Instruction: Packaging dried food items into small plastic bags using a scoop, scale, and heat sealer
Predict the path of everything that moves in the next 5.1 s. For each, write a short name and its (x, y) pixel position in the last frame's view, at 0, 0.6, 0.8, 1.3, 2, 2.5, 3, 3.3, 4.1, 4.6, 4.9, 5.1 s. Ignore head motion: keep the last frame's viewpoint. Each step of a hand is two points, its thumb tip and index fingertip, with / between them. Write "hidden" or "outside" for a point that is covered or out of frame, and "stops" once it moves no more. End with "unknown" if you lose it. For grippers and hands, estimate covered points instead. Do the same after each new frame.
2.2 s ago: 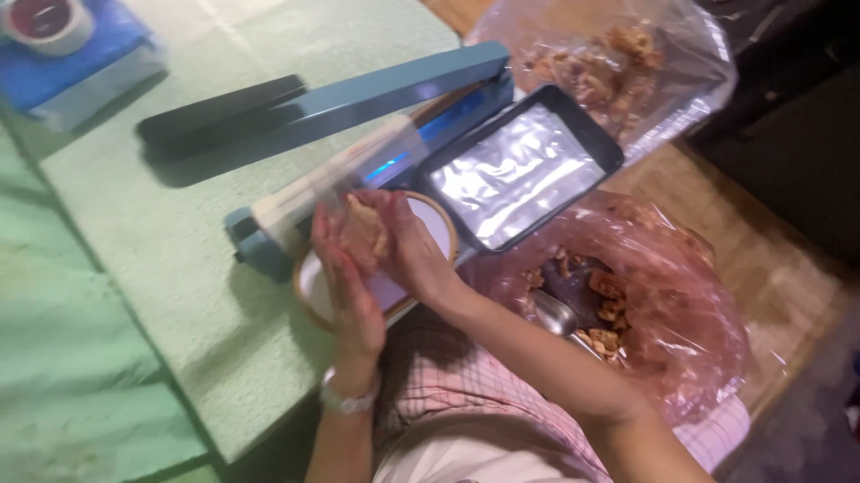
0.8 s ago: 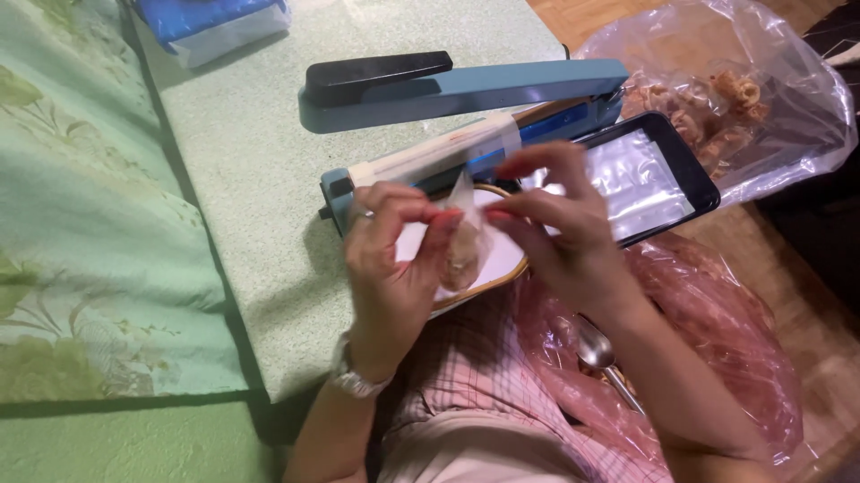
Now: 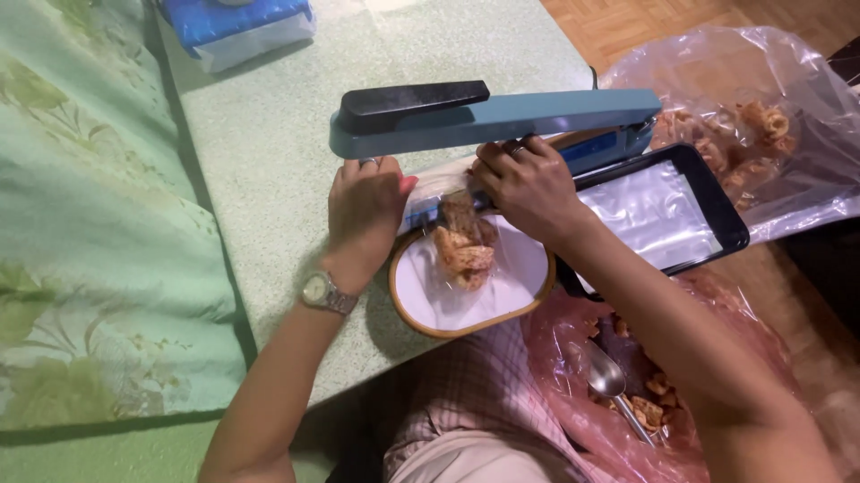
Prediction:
blue heat sealer arm with black handle: (490, 117) (490, 117) (490, 117) (505, 151) (502, 145) (504, 147) (503, 147) (498, 146) (470, 102) stops
small clear plastic snack bag: (462, 239) (469, 231) (466, 224) (465, 233) (459, 223) (466, 220) (462, 224) (462, 226) (815, 161) hidden hidden hidden
left hand: (417, 180)/(392, 183) (420, 177)/(440, 170) (413, 175)/(432, 170) (396, 118)/(412, 153) (388, 86)/(364, 64) (409, 91)/(386, 72) (411, 90)/(393, 88) (416, 91)/(394, 95) (606, 214)/(623, 192) (567, 250)/(574, 238) (569, 252)/(578, 234) (572, 255)/(575, 242)
right hand: (480, 173)/(480, 169) (492, 161)/(489, 158) (479, 161)/(478, 164) (364, 85)/(384, 48) (379, 94)/(391, 91) (484, 221)/(464, 184) (472, 231)/(454, 202) (471, 232)/(451, 205) (778, 182)/(769, 164) (622, 269)/(605, 248) (610, 261)/(610, 262) (618, 255)/(609, 244)

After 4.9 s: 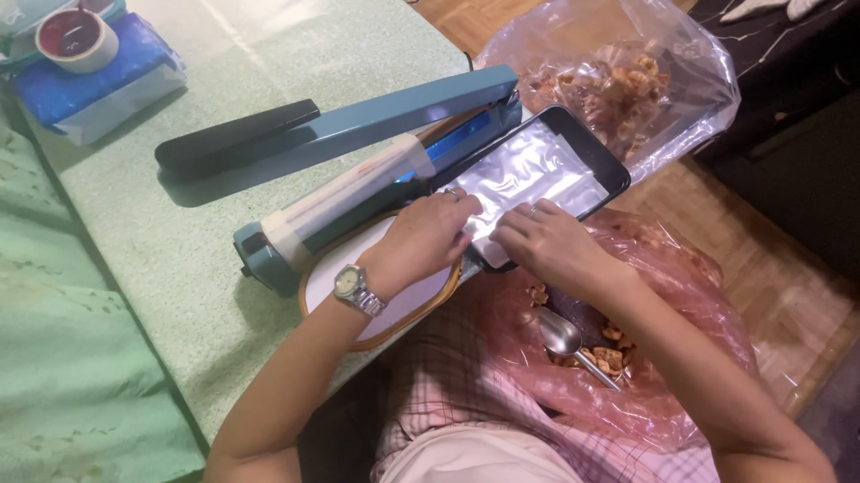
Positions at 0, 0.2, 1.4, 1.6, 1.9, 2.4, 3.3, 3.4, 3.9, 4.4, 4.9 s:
small clear plastic snack bag: (492, 225) (490, 229) (572, 274) (597, 296) (540, 325) (523, 335) (510, 332) (509, 332) (508, 331) stops
metal scoop: (564, 338) (564, 338) (564, 338) (564, 338) (557, 330) (605, 311) (580, 313) (582, 311) (558, 308) (564, 324) (555, 330)
left hand: (466, 239)/(469, 220) (468, 241)/(468, 228) (564, 310)/(574, 282) (586, 370)/(585, 357) (546, 359)/(539, 352) (516, 341)/(517, 334) (511, 337)/(508, 329) (509, 338)/(506, 330) (507, 343)/(506, 335) stops
right hand: (504, 237)/(506, 238) (508, 230)/(498, 222) (666, 249)/(669, 236) (603, 348)/(602, 341) (576, 371)/(578, 355) (622, 356)/(626, 330) (601, 348)/(600, 327) (608, 350)/(606, 330) (577, 336)/(575, 326) (574, 359)/(571, 343) (571, 350)/(564, 339)

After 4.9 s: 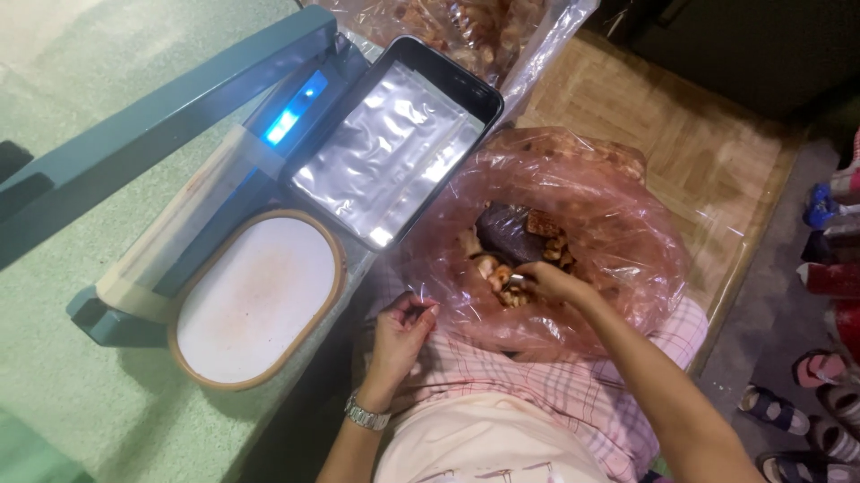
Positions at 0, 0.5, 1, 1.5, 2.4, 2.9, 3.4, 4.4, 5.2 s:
small clear plastic snack bag: (433, 298) (449, 283) (465, 266) (508, 242) (531, 249) (506, 240) (512, 239) (519, 237) (320, 266)
metal scoop: (500, 275) (530, 259) (535, 258) (565, 250) (575, 255) (568, 252) (541, 244) (508, 261) (508, 261)
left hand: (435, 313)/(434, 307) (454, 297)/(452, 291) (467, 274)/(467, 267) (501, 248)/(506, 242) (524, 248)/(525, 243) (500, 237)/(497, 233) (506, 234)/(505, 228) (526, 295)/(531, 242) (407, 332)/(256, 228)
right hand: (520, 290)/(511, 280) (562, 289)/(555, 272) (571, 291)/(562, 275) (615, 277)/(609, 259) (617, 261)/(613, 273) (611, 288)/(605, 272) (542, 274)/(561, 226) (544, 298)/(574, 148) (329, 325)/(350, 218)

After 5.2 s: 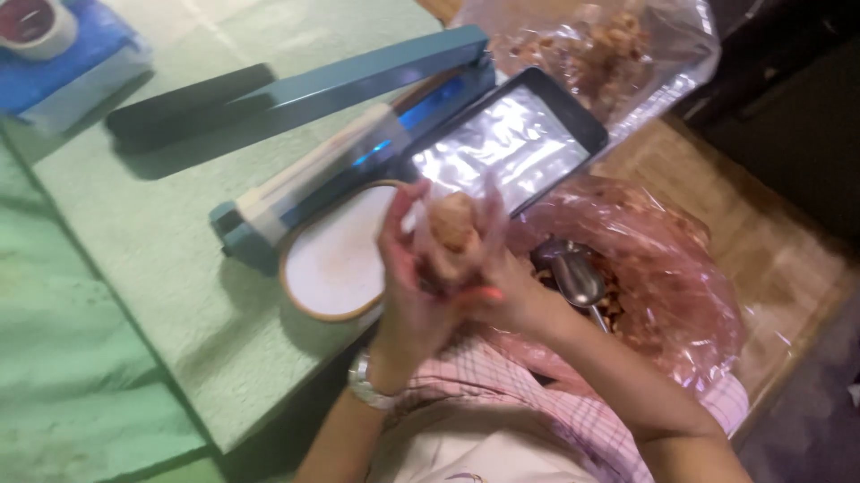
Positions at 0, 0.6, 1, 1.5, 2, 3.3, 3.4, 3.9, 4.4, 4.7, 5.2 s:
blue heat sealer arm with black handle: (302, 97) (302, 97) (302, 97) (302, 97) (302, 97) (302, 97) (302, 97) (321, 116) (347, 133) (339, 119) (330, 130)
small clear plastic snack bag: (453, 225) (322, 194) (310, 208) (283, 196) (307, 253) (326, 225) (324, 222) stops
left hand: (516, 300)/(410, 180) (355, 235)/(298, 181) (362, 246)/(288, 190) (312, 212)/(293, 172) (281, 232)/(277, 241) (271, 186)/(290, 174) (268, 183)/(294, 174) (230, 140)/(262, 137) (131, 87)/(190, 96) (169, 100)/(139, 64) (184, 104)/(171, 75)
right hand: (430, 284)/(502, 188) (373, 184)/(356, 200) (379, 192)/(326, 184) (328, 200)/(314, 165) (343, 223)/(348, 221) (336, 150)/(335, 149) (338, 155)/(335, 155) (117, 50)/(148, 32) (193, 138)/(179, 88) (218, 128)/(203, 96) (312, 204)/(300, 178)

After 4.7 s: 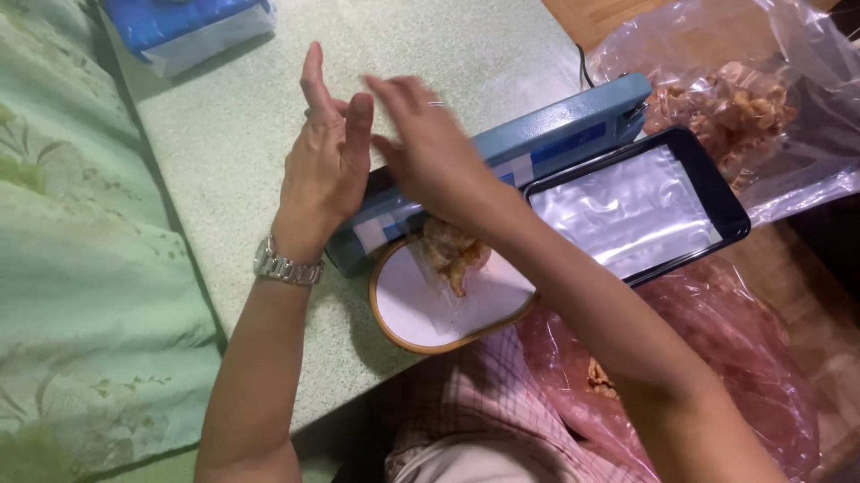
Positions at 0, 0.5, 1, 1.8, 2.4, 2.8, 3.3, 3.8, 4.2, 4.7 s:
small clear plastic snack bag: (453, 255) (448, 251) (447, 254) (469, 276) (626, 354) (760, 382) hidden hidden hidden hidden
small clear plastic snack bag: hidden hidden hidden hidden hidden hidden hidden hidden (615, 276) (746, 347)
left hand: (356, 109)/(311, 47) (371, 117)/(338, 63) (375, 121)/(350, 74) unknown
right hand: (377, 136)/(366, 95) (455, 240)/(436, 200) (460, 253)/(437, 226) (501, 307)/(477, 279) (609, 416)/(646, 390) (722, 412)/(781, 405) (676, 271)/(663, 244) (598, 273)/(601, 273) (638, 275)/(627, 276) (775, 351)/(775, 342)

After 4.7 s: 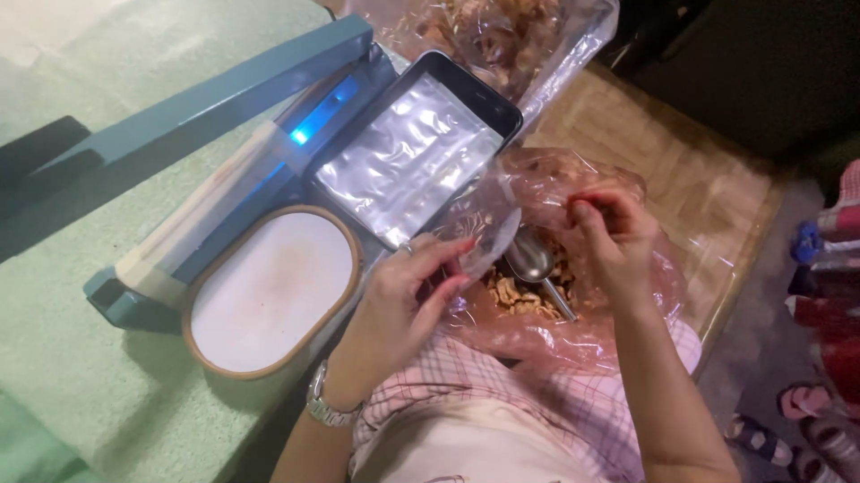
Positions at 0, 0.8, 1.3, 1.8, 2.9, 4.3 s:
small clear plastic snack bag: (484, 231) (453, 311) (466, 310) (452, 309) (428, 306) (432, 305)
metal scoop: (533, 262) (525, 266) (520, 281) (513, 281) (494, 266) (499, 265)
left hand: (467, 280)/(474, 254) (450, 319)/(452, 314) (466, 324)/(464, 320) (453, 319)/(453, 315) (428, 319)/(431, 313) (423, 314)/(424, 304)
right hand: (565, 217)/(564, 210) (557, 279)/(558, 269) (542, 304)/(541, 283) (538, 292)/(534, 283) (527, 275)/(516, 270) (532, 283)/(528, 269)

